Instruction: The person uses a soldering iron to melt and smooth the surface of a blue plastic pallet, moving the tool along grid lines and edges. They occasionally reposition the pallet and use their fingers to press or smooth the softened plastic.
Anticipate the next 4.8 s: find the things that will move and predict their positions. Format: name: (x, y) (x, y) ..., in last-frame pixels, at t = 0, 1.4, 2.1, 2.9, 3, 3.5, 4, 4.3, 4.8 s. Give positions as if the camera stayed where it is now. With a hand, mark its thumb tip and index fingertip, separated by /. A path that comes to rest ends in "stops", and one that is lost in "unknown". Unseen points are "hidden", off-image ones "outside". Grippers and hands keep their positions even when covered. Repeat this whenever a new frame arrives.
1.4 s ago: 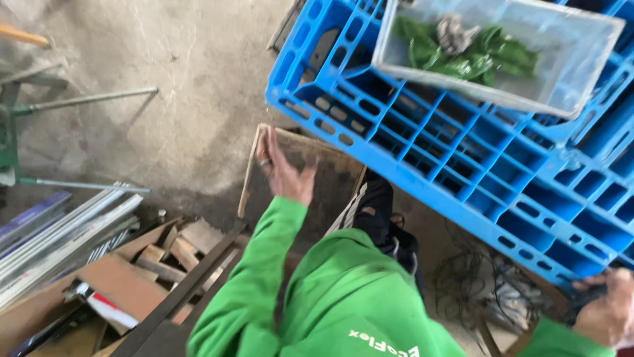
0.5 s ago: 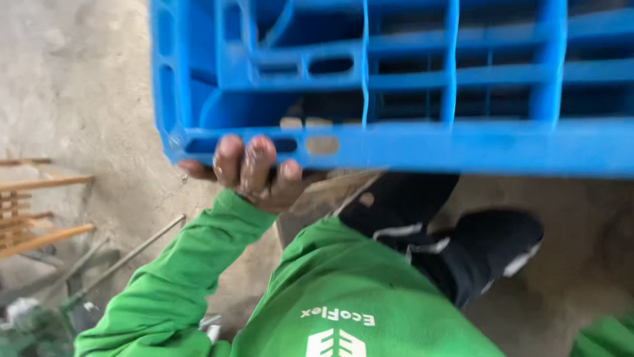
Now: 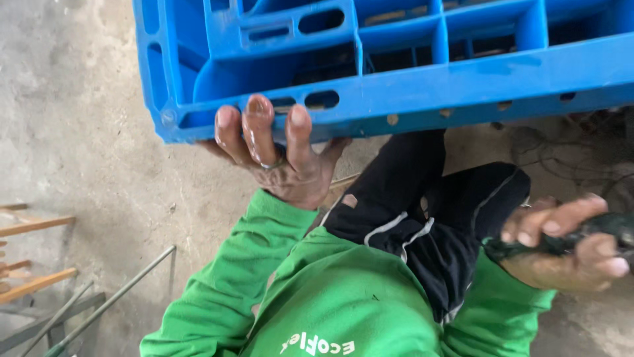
soldering iron with green and black handle: (575, 238) (440, 220) (414, 204) (405, 199) (402, 198) (408, 199) (408, 203) (406, 203) (401, 200)
left hand: (354, 136)/(301, 113) (360, 130)/(334, 111) (369, 137)/(344, 109) (375, 132)/(366, 97) (377, 131)/(368, 95) (372, 129)/(357, 103) (373, 134)/(359, 105) (369, 137)/(358, 108) (371, 131)/(350, 110)
right hand: (604, 254)/(551, 229) (448, 269)/(454, 231) (436, 243)/(435, 209) (417, 243)/(425, 203) (414, 242)/(424, 203) (421, 246)/(426, 207) (422, 249)/(428, 213) (420, 249)/(423, 211) (412, 250)/(418, 205)

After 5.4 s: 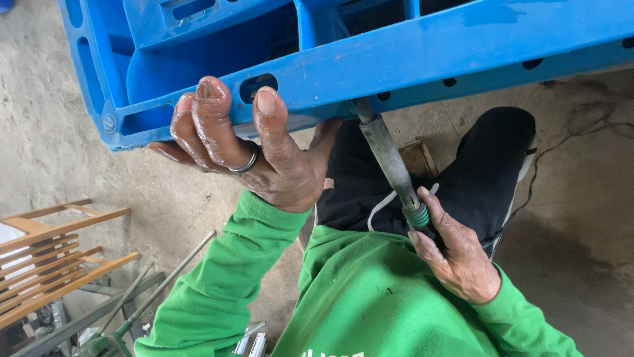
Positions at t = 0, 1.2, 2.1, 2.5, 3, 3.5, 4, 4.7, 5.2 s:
soldering iron with green and black handle: (402, 184) (405, 184) (394, 172) (398, 178) (394, 167) (410, 178) (408, 177) (412, 171) (398, 180)
right hand: (415, 239)/(423, 188) (416, 228)/(425, 190) (398, 215)/(412, 175) (414, 222)/(426, 183) (408, 211)/(418, 168) (425, 222)/(432, 183) (423, 220)/(431, 180) (429, 218)/(433, 176) (407, 224)/(414, 197)

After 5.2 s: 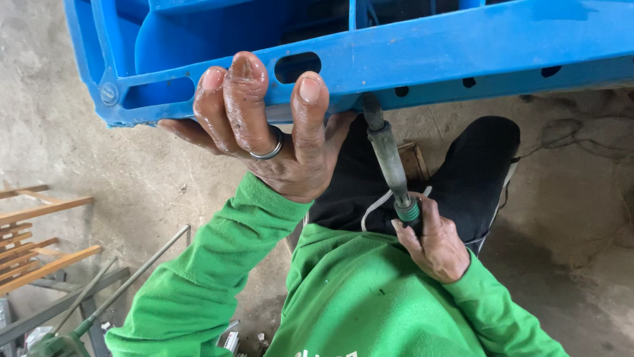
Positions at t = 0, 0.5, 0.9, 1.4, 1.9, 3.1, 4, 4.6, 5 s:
soldering iron with green and black handle: (395, 178) (402, 171) (405, 175) (407, 179) (417, 184) (413, 179) (412, 177) (431, 189) (419, 183)
left hand: (370, 107)/(317, 87) (365, 108)/(338, 90) (367, 107)/(332, 94) (346, 97)/(332, 93) (359, 103)/(333, 90) (338, 97)/(344, 89) (337, 95)/(342, 90) (310, 93)/(327, 89) (326, 85)/(330, 85)
right hand: (401, 222)/(410, 196) (403, 212)/(417, 181) (407, 218)/(420, 188) (412, 223)/(425, 195) (421, 227)/(432, 202) (416, 217)/(427, 193) (414, 215)/(426, 191) (433, 228)/(443, 207) (424, 222)/(439, 198)

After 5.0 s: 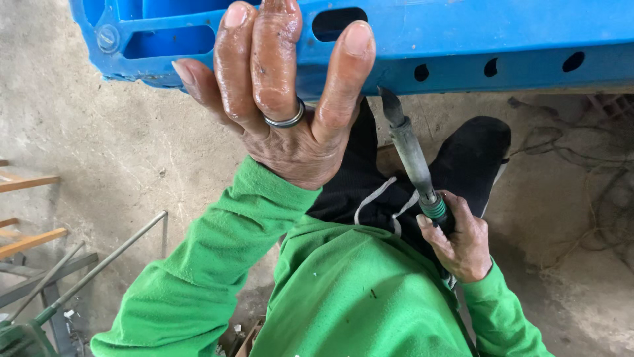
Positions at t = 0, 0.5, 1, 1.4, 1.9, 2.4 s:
left hand: (347, 54)/(366, 42) (352, 71)/(390, 48) (354, 65)/(388, 48) (344, 68)/(383, 46) (347, 74)/(383, 45) (345, 79)/(387, 42)
right hand: (421, 216)/(438, 193) (413, 209)/(434, 184) (413, 205)/(432, 186) (415, 206)/(432, 187) (415, 208)/(433, 189) (418, 212)/(437, 190)

